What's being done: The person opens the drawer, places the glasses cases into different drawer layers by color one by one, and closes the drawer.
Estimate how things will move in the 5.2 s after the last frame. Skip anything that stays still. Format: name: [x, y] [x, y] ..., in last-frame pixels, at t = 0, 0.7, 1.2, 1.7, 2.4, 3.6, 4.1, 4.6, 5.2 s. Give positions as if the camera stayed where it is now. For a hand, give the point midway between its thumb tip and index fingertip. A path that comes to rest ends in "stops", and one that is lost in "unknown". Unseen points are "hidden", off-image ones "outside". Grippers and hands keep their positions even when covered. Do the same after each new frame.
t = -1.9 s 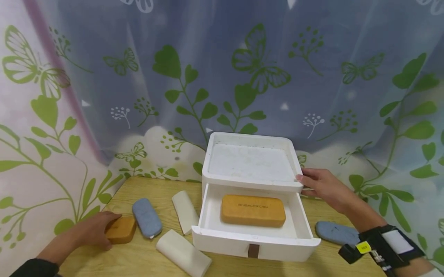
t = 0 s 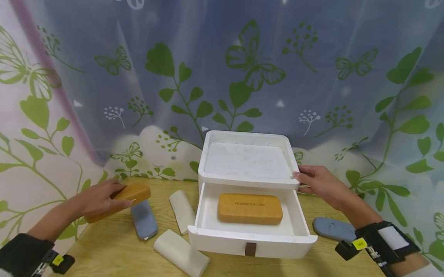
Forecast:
orange-brown glasses case: [119, 201] [149, 186] [170, 178] [204, 183] [233, 208] [243, 217] [241, 220] stops
orange-brown glasses case: [250, 209] [250, 209] [250, 209] [250, 209] [250, 209] [258, 200] [257, 199] stops
left hand: [136, 191] [165, 179] [187, 174] [218, 181] [246, 207] [246, 215] [241, 219] stops

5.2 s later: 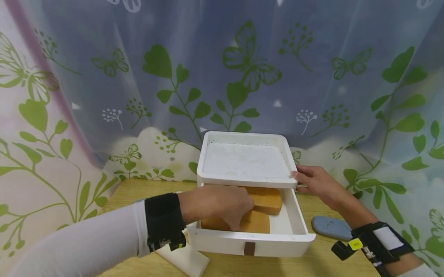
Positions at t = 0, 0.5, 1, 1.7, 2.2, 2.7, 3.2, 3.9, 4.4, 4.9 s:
white drawer with brown tab: [250, 235] [250, 235] [250, 235] [250, 235] [249, 234] [250, 233] [250, 231] [248, 224] [247, 212] [246, 201]
left hand: [238, 220] [256, 216] [252, 247] [239, 257] [250, 259] [254, 255] [255, 252] [253, 241] [251, 225] [250, 211]

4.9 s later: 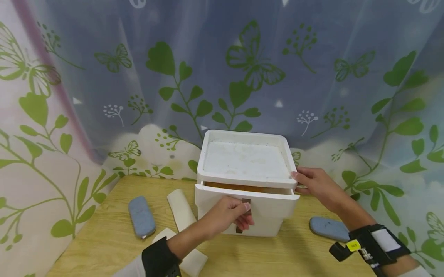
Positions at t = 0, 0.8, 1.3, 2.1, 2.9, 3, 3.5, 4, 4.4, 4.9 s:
white drawer with brown tab: [255, 222] [255, 222] [255, 222] [255, 222] [255, 222] [245, 211] [244, 211] [244, 213] [244, 214] [243, 216]
left hand: [250, 210] [248, 200] [248, 199] [247, 201] [240, 214] [241, 214] [245, 213] [244, 216] [243, 222] [243, 230]

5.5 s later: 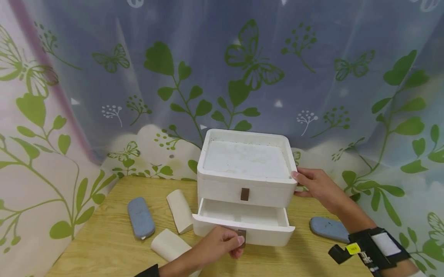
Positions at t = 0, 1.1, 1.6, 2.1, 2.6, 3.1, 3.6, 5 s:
white drawer with brown tab: [243, 224] [244, 229] [243, 231] [242, 233] stops
left hand: [242, 242] [242, 252] [240, 256] [238, 261] [237, 267] [237, 268] [236, 269] [189, 231]

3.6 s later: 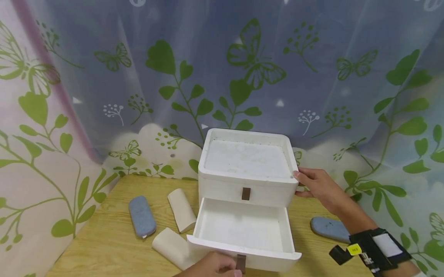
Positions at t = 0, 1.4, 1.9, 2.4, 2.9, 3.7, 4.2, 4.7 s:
cream glasses case: [179, 251] [179, 251] [179, 251] [180, 253] [179, 253] [175, 258] [168, 258] [160, 254]
left hand: [237, 269] [190, 230] [184, 239] [187, 250] [190, 253] [188, 255] [181, 252] [172, 249]

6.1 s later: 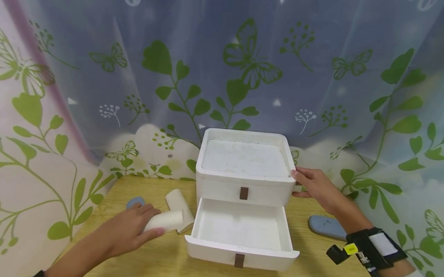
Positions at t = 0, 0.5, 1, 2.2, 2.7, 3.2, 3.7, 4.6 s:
cream glasses case: [155, 223] [172, 221] [197, 223] [231, 224] [239, 231] [238, 225] [237, 221] [237, 218]
left hand: [167, 218] [182, 216] [206, 217] [236, 217] [241, 224] [240, 222] [242, 215] [241, 214]

